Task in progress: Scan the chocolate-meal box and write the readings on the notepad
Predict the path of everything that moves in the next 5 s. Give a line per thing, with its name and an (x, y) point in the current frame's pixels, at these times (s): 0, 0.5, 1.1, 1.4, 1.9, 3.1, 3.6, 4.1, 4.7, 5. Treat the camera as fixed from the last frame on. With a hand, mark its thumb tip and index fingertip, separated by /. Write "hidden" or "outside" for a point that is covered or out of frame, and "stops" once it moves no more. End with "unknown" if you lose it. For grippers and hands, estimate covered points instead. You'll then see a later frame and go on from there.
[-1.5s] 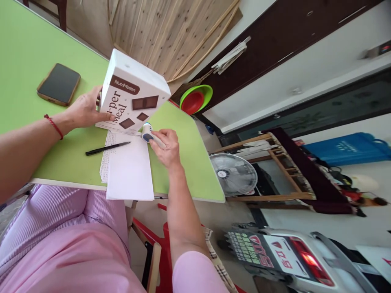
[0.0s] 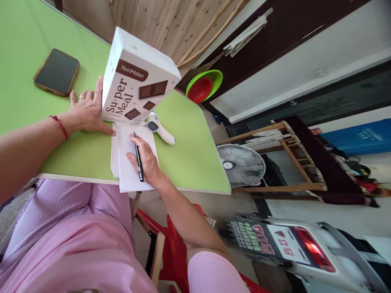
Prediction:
black pen: (139, 157) (153, 144) (150, 148) stops
left hand: (120, 136)/(104, 87) (123, 137)/(108, 91) (122, 133)/(108, 91) (120, 132)/(107, 88) (125, 123)/(121, 122) (118, 143)/(117, 134) stops
right hand: (128, 154)/(127, 139) (128, 144)/(129, 143) (126, 146)/(128, 149) stops

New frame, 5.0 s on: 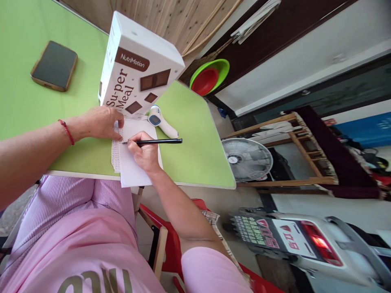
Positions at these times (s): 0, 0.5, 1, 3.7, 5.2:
white chocolate-meal box: (139, 68) (139, 68) (139, 68) (143, 78) (143, 84)
white and blue infrared thermometer: (161, 122) (161, 122) (161, 122) (160, 139) (147, 141)
left hand: (119, 138)/(119, 128) (119, 138)/(119, 128) (119, 138)/(119, 128) (125, 111)/(116, 97) (124, 123)/(128, 103)
right hand: (128, 141)/(131, 145) (131, 141)/(133, 144) (131, 140)/(134, 145) (145, 146)/(141, 140) (133, 143)/(129, 142)

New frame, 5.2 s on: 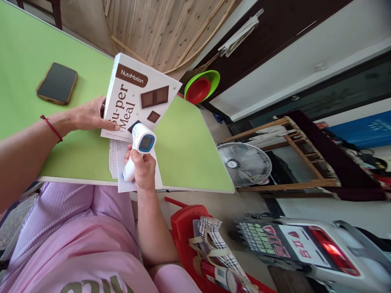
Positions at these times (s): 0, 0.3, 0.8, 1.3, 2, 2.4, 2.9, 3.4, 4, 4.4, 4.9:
white chocolate-meal box: (137, 98) (137, 97) (138, 95) (128, 74) (128, 80) stops
white and blue infrared thermometer: (139, 147) (141, 147) (147, 147) (169, 125) (159, 130) (155, 134) stops
black pen: hidden hidden hidden (143, 155) (143, 155) (146, 158) (180, 147) (153, 150) (146, 154) stops
left hand: (121, 132)/(125, 114) (122, 132)/(126, 114) (120, 128)/(119, 111) (117, 112)/(102, 85) (112, 112)/(97, 84) (118, 127)/(113, 121) (119, 156)/(119, 135) (116, 146)/(119, 133) stops
right hand: (129, 150)/(127, 149) (129, 150)/(126, 147) (129, 149)/(126, 150) (156, 131)/(160, 133) (150, 133)/(158, 127) (144, 145)/(140, 134) (161, 131)/(159, 131) (127, 152)/(131, 151) (123, 152)/(125, 155) stops

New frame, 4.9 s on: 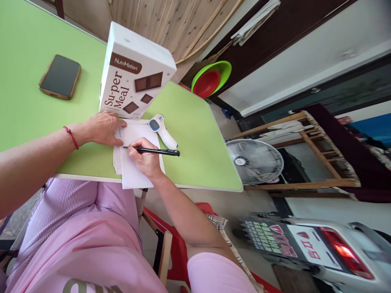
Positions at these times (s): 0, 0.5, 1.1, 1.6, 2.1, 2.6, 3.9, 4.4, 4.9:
white and blue infrared thermometer: (162, 130) (162, 130) (162, 130) (162, 130) (162, 130) (162, 130) (162, 130) (160, 125) (179, 113)
black pen: (152, 151) (152, 150) (152, 150) (156, 149) (155, 149) (155, 149) (148, 145) (139, 144) (139, 144)
left hand: (121, 143)/(122, 130) (121, 143)/(123, 128) (121, 143)/(122, 128) (121, 143)/(123, 128) (121, 143)/(123, 128) (121, 143)/(123, 127) (122, 112)/(120, 110) (122, 102)/(109, 78) unknown
right hand: (129, 148)/(131, 151) (128, 148)/(132, 152) (129, 149)/(132, 151) (131, 148)/(134, 151) (132, 147)/(134, 150) (132, 146)/(134, 150) (145, 131)/(138, 126) (156, 131)/(159, 120) (164, 125)/(172, 118)

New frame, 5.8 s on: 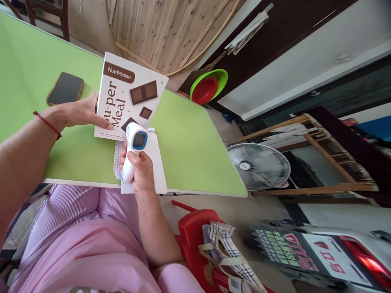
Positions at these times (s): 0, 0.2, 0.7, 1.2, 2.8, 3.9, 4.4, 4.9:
white chocolate-meal box: (128, 98) (130, 99) (128, 100) (129, 99) (129, 72) (128, 79) (132, 84) (135, 89)
white and blue infrared thermometer: (134, 147) (133, 150) (132, 149) (132, 149) (167, 123) (165, 141) stops
black pen: (139, 151) (139, 151) (139, 151) (139, 151) (139, 151) (139, 151) (141, 155) (155, 147)
white paper notepad: (143, 161) (143, 161) (143, 161) (143, 161) (143, 161) (136, 156) (138, 159) (139, 159)
left hand: (116, 131)/(126, 110) (114, 133)/(124, 110) (114, 134)/(125, 112) (113, 135)/(127, 116) (118, 121)/(114, 97) (117, 113)/(104, 85) unknown
right hand: (125, 153)/(125, 154) (124, 153)/(124, 155) (123, 154)/(123, 155) (123, 154)/(123, 157) (157, 134)/(169, 126) (123, 160)/(135, 143) (138, 151)/(137, 142) (147, 142)/(146, 133)

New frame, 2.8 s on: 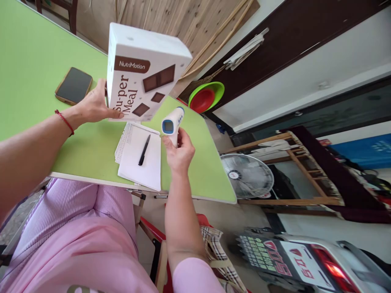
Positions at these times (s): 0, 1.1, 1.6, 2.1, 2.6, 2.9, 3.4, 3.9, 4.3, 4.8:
white chocolate-meal box: (143, 73) (140, 80) (143, 85) (145, 90) stops
white and blue infrared thermometer: (172, 127) (168, 144) stops
black pen: (145, 150) (145, 150) (145, 156) (163, 149) (170, 149) (159, 160) stops
left hand: (126, 120)/(122, 96) (124, 112)/(113, 83) unknown
right hand: (162, 137)/(172, 130) (125, 160)/(137, 143) (141, 151)/(140, 142) (152, 143)/(151, 135) (143, 148)/(146, 148) (138, 154)/(139, 158) stops

